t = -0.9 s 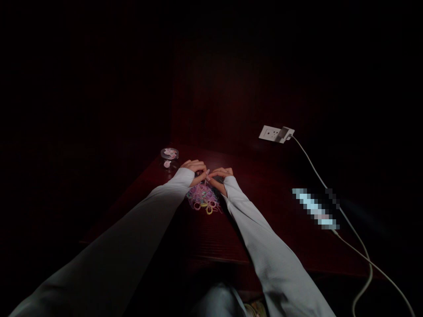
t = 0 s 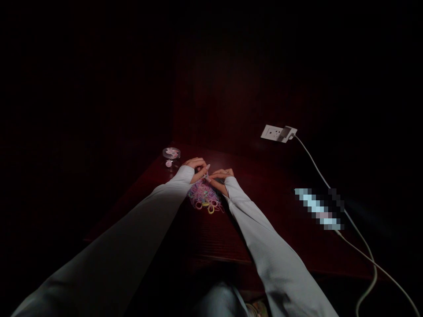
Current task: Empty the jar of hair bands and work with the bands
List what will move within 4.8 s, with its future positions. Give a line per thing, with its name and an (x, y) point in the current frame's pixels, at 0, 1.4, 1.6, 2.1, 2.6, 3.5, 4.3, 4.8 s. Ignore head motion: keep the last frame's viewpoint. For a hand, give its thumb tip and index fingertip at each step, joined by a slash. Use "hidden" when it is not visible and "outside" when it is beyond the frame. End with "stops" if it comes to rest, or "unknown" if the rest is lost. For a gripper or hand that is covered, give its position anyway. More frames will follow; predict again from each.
small thin pink hair band: hidden hidden hidden hidden hidden (206, 180) (206, 178) (234, 167)
left hand: (208, 165)/(204, 173) (206, 173)/(201, 179) (205, 169)/(201, 176) (205, 164)/(201, 173) (210, 170)/(205, 177) (210, 168)/(203, 176) (210, 168)/(204, 175) (208, 165)/(203, 174)
right hand: (204, 179)/(206, 178) (207, 180)/(209, 179) (204, 182)/(206, 182) (198, 187)/(200, 188) (205, 180)/(206, 180) (203, 183)/(204, 181) (205, 180)/(206, 178) (233, 168)/(234, 170)

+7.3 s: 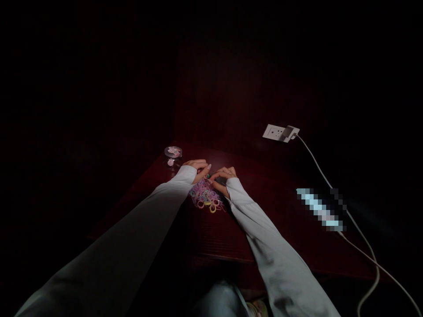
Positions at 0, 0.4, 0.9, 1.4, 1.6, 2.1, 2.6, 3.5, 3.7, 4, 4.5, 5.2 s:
left hand: (210, 166)/(204, 176) (213, 172)/(206, 181) (211, 166)/(204, 177) (213, 168)/(205, 179) (214, 168)/(205, 179) (214, 175)/(211, 180) (215, 179)/(209, 177) (215, 176)/(212, 177) (215, 176)/(212, 177) (214, 176)/(211, 178) (214, 173)/(212, 177) (214, 172)/(211, 176)
right hand: (207, 180)/(209, 182) (209, 177)/(211, 180) (209, 177)/(209, 182) (211, 174)/(210, 177) (211, 175)/(211, 177) (214, 170)/(214, 174) (214, 170)/(214, 175) (217, 167)/(218, 178) stops

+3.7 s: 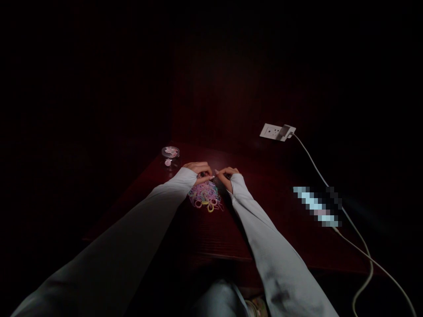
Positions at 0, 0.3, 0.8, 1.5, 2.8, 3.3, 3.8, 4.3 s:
small thin pink hair band: (215, 173) (214, 173) (214, 172) (214, 172) (216, 171) (236, 167) (229, 177) hidden
left hand: (213, 175)/(210, 177) (212, 175)/(210, 177) (212, 173)/(210, 177) (212, 172)/(209, 176) (207, 168)/(203, 172) (208, 168)/(204, 174) (202, 162)/(199, 170) (203, 161)/(198, 170)
right hand: (214, 167)/(215, 177) (214, 167)/(214, 176) (214, 168)/(213, 175) (214, 168)/(215, 177) (223, 166)/(223, 174) (235, 163)/(236, 171) (233, 171)/(234, 178) (230, 168)/(229, 173)

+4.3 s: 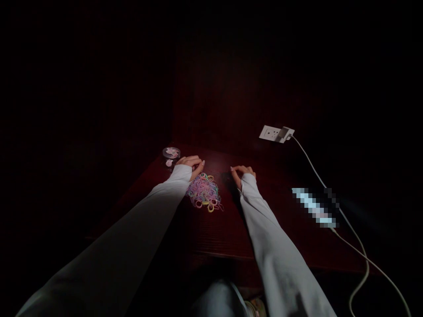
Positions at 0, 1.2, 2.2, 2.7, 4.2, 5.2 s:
small thin pink hair band: hidden hidden (209, 179) (209, 178) (233, 168) hidden
left hand: (203, 162)/(199, 171) (199, 187)/(202, 180) (204, 174)/(204, 178) (205, 177)/(204, 181) (204, 173)/(201, 178) (208, 175)/(206, 179)
right hand: (229, 169)/(228, 174) (208, 186)/(206, 182) (208, 179)/(209, 180) (209, 177)/(210, 178) (231, 167)/(230, 170) (213, 176)/(212, 178)

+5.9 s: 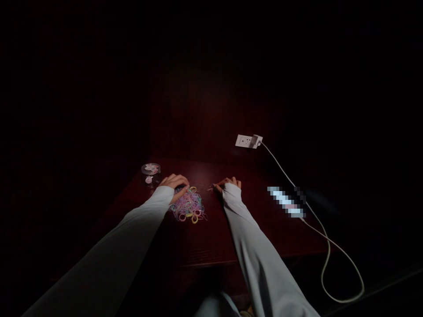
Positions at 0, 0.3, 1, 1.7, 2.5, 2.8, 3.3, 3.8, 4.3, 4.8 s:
left hand: (187, 186)/(188, 187) (186, 184)/(186, 186) (184, 185)/(184, 188) (185, 182)/(185, 184) (177, 188)/(181, 184) (177, 201)/(178, 190) (175, 201)/(180, 194) (183, 190)/(182, 186) (182, 182)/(184, 182) (182, 182)/(182, 184)
right hand: (214, 179)/(217, 185) (218, 174)/(218, 187) (203, 188)/(215, 202) (204, 191)/(211, 183) (208, 196)/(202, 194) (208, 203)/(202, 205) (212, 203)/(204, 205) (196, 195)/(190, 190) (199, 185)/(193, 185) (189, 197)/(187, 190)

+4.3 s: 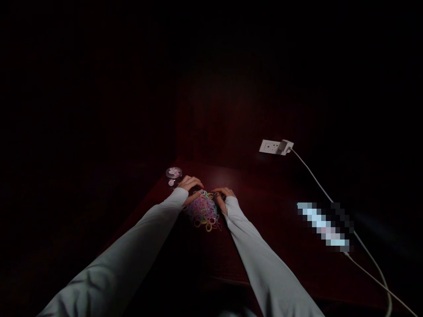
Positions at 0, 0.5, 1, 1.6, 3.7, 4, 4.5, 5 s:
left hand: (200, 190)/(202, 189) (199, 190)/(200, 191) (200, 189)/(200, 191) (198, 186)/(199, 189) (194, 196)/(196, 194) (192, 197)/(195, 193) (193, 197)/(195, 195) (193, 191)/(194, 193)
right hand: (216, 194)/(210, 193) (206, 205)/(205, 198) (205, 204)/(205, 201) (204, 199)/(204, 199) unknown

